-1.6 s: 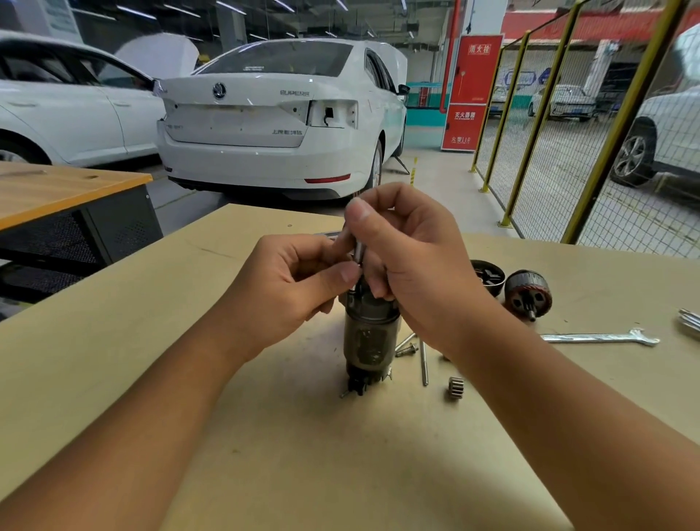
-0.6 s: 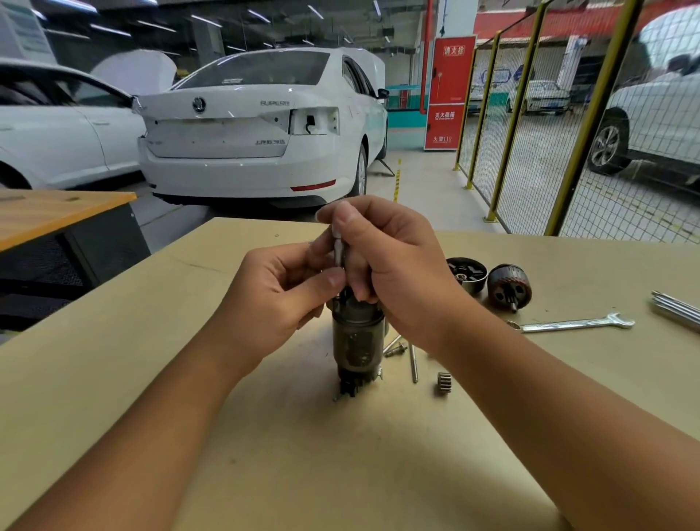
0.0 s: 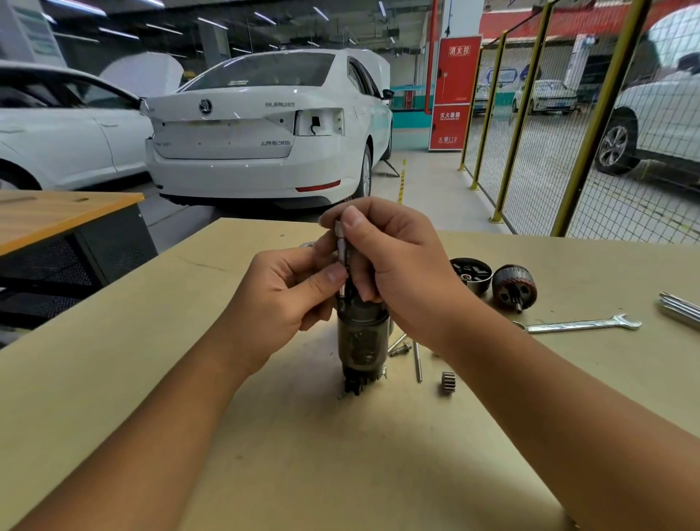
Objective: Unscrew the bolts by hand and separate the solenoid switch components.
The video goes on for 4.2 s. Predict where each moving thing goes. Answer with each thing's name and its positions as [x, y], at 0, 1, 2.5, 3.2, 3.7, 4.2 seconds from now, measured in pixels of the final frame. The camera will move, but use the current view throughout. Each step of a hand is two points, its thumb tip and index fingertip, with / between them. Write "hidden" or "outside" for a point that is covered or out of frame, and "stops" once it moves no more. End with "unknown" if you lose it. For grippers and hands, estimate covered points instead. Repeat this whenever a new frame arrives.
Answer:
left hand: [340, 267]/[356, 276] [343, 272]/[356, 272] [341, 276]/[356, 277] [346, 278]/[357, 282] [349, 287]/[356, 280] [351, 287]/[358, 270]

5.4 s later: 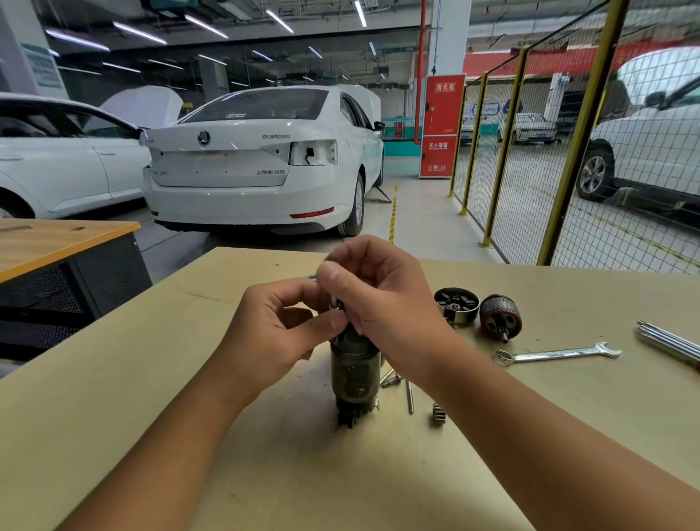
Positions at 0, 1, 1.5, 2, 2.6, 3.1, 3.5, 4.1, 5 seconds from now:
slim silver socket bit: [335, 299] [359, 270] [378, 279] hidden hidden hidden hidden hidden hidden
short silver bolt: hidden [335, 324] [327, 298] [291, 368] [255, 438] stops
cylindrical solenoid switch: [355, 378] [355, 378] [355, 378] [355, 378] [357, 370] [355, 370] [357, 356] [341, 351] [288, 342]
gray starter nose housing: [345, 323] [345, 323] [345, 323] [345, 323] [346, 280] [345, 281] [349, 276] [355, 273] [357, 286]
left hand: [343, 316]/[346, 305] [334, 336]/[341, 324] [328, 301]/[334, 310] [305, 411]/[291, 409] [387, 385]/[356, 365] [385, 379]/[362, 358] [387, 369]/[365, 343] [356, 382]/[326, 351] [314, 355]/[292, 326]
right hand: [323, 269]/[325, 270] [367, 223]/[352, 232] [360, 225]/[357, 239] [328, 303]/[388, 322] [328, 333]/[378, 338] [332, 325]/[381, 330] [340, 304]/[387, 320] [368, 287]/[403, 303] [386, 310]/[414, 323]

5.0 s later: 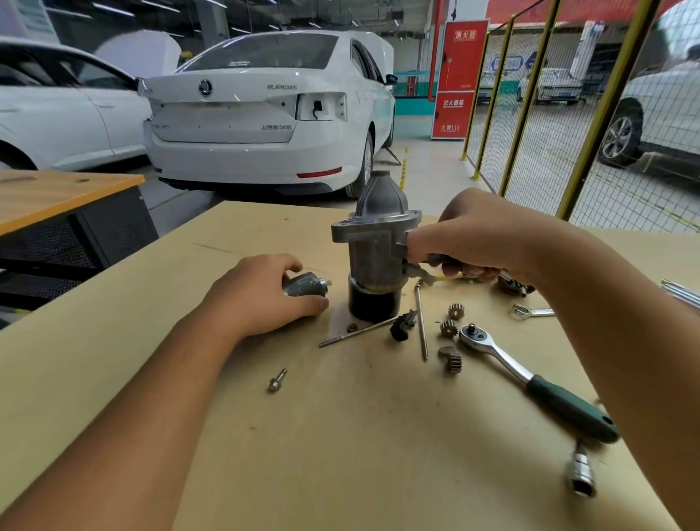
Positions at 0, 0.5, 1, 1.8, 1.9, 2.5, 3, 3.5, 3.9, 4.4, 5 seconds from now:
slim silver socket bit: hidden hidden [478, 267] hidden hidden hidden [450, 288] [436, 291] [455, 284] [472, 302] [465, 283]
cylindrical solenoid switch: [303, 288] [312, 303] stops
gray starter nose housing: [377, 230] [378, 225] [356, 206] [294, 196] [279, 199] [282, 254] [269, 249] stops
pinion drive gear assembly: hidden [384, 278] [384, 278] [368, 249] [375, 250] [378, 251] [394, 225] [379, 217] [354, 209] [366, 223] [382, 243]
gray plastic fork lever: [417, 273] [417, 273] [417, 273] hidden hidden hidden hidden [413, 256] [380, 247] [379, 307] [378, 363]
left hand: [330, 302]/[306, 275] [396, 260]/[333, 186] [386, 240]/[334, 187] [317, 204]/[293, 195] [309, 206]/[277, 196] [289, 288]/[268, 252] [330, 233]/[319, 210] [369, 241]/[367, 233] [338, 224]/[355, 232] [348, 236]/[358, 243] [362, 250]/[364, 236]
right hand: [406, 255]/[435, 270] [402, 250]/[425, 263] [391, 204]/[402, 230] [361, 271]/[376, 237] [364, 270]/[378, 237] [363, 263]/[373, 249] [387, 222]/[393, 234] [377, 214]/[383, 235] [385, 258]/[379, 237] [381, 287]/[390, 284] [401, 205]/[410, 230]

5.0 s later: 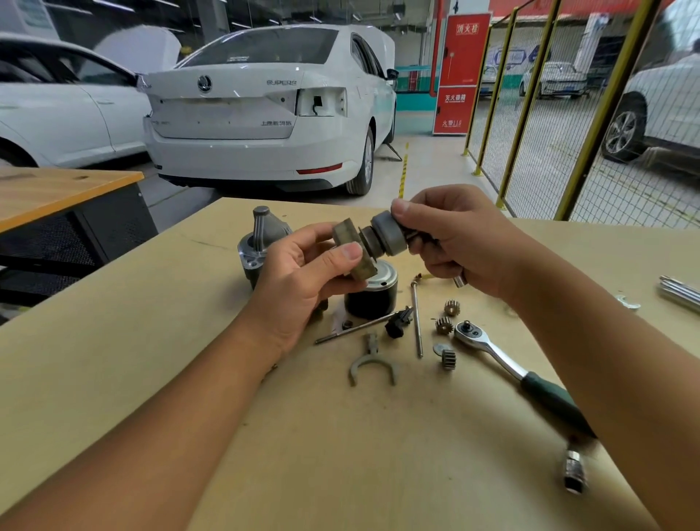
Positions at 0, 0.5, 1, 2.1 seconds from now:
pinion drive gear assembly: [373, 240] [415, 234] [387, 248] [389, 248]
left hand: [355, 247]/[359, 233] [359, 269]/[347, 232] [371, 293]/[367, 261] [257, 382]/[248, 352]
right hand: [395, 202]/[404, 226] [416, 191]/[428, 204] [365, 232]/[395, 237] [491, 330]/[497, 323]

